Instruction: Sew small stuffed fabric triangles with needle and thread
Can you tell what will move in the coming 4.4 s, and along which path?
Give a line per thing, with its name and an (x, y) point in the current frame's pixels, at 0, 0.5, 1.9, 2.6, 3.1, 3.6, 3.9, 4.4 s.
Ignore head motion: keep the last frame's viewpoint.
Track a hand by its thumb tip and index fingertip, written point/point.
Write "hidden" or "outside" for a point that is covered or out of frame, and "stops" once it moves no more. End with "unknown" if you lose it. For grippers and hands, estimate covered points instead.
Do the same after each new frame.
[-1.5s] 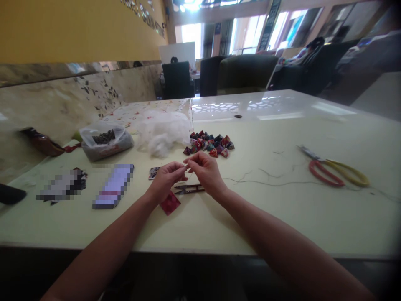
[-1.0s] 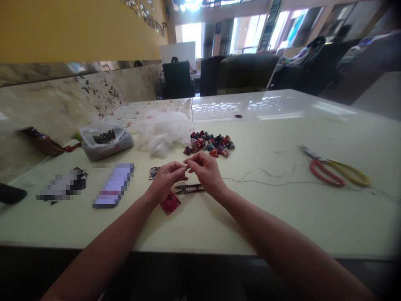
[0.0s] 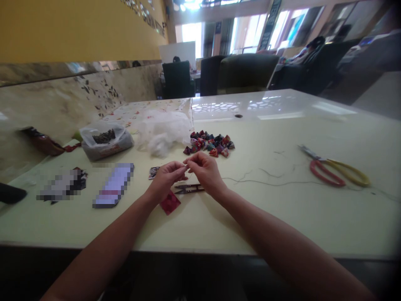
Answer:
long dark sewing thread: (251, 181) (250, 180) (250, 181) (239, 183) (246, 182) stops
small sewing needle: (187, 166) (187, 166) (187, 167) (183, 165) (182, 163) (178, 161) (185, 164) (185, 165)
left hand: (187, 167)/(186, 171) (187, 168)/(186, 171) (187, 167)/(184, 170) (183, 165)/(181, 168) (183, 164)/(182, 164) (181, 162)/(179, 166) (186, 167)/(184, 170) (186, 167)/(184, 170)

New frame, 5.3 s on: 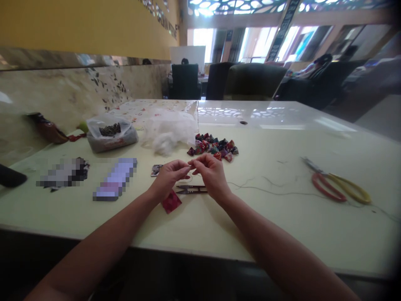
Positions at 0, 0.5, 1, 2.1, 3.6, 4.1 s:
right hand: (193, 162)/(195, 165) (194, 160)/(196, 164) (194, 160)/(196, 163) (192, 161)/(193, 164) (187, 166)/(187, 173) (185, 167)/(188, 173)

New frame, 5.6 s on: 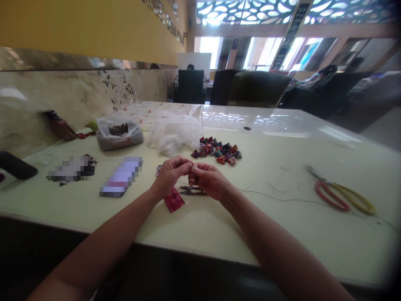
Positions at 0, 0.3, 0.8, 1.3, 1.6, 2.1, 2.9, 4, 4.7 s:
left hand: (193, 165)/(192, 167) (193, 165)/(190, 169) (186, 158)/(189, 161) (193, 164)/(191, 167) (194, 165)/(191, 167) (192, 164)/(189, 167) (187, 161)/(185, 163) (190, 163)/(188, 166) (194, 163)/(189, 167)
right hand: (192, 168)/(193, 173) (192, 168)/(193, 173) (193, 166)/(195, 173) (193, 167)/(193, 172) (193, 167)/(193, 173) (193, 166)/(193, 172) (197, 165)/(199, 167) (195, 166)/(198, 170) (193, 167)/(199, 171)

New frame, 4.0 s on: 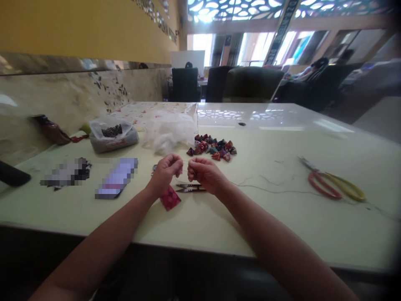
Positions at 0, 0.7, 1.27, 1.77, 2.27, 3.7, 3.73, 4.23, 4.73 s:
long dark sewing thread: (252, 186) (254, 187) (256, 188) (254, 187) (250, 183) (170, 208) (169, 210) hidden hidden
small sewing needle: hidden (188, 165) (187, 165) (190, 165) (253, 154) hidden hidden hidden hidden
left hand: (184, 161)/(182, 164) (187, 161)/(183, 165) (185, 159)/(177, 168) (148, 141)/(146, 147) (143, 141)/(138, 150) unknown
right hand: (188, 163)/(192, 167) (187, 165)/(193, 168) (186, 165)/(192, 168) (188, 166)/(194, 169) (241, 155)/(249, 159) outside outside unknown

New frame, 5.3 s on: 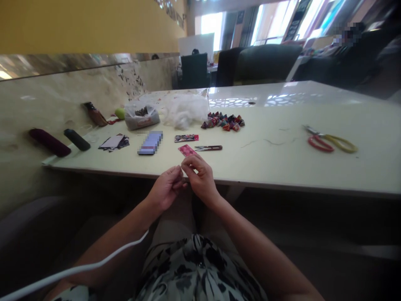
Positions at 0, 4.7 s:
long dark sewing thread: (184, 173) (227, 175)
left hand: (183, 165)/(179, 173) (157, 149)/(155, 152)
right hand: (184, 165)/(184, 170) (239, 162)/(235, 154)

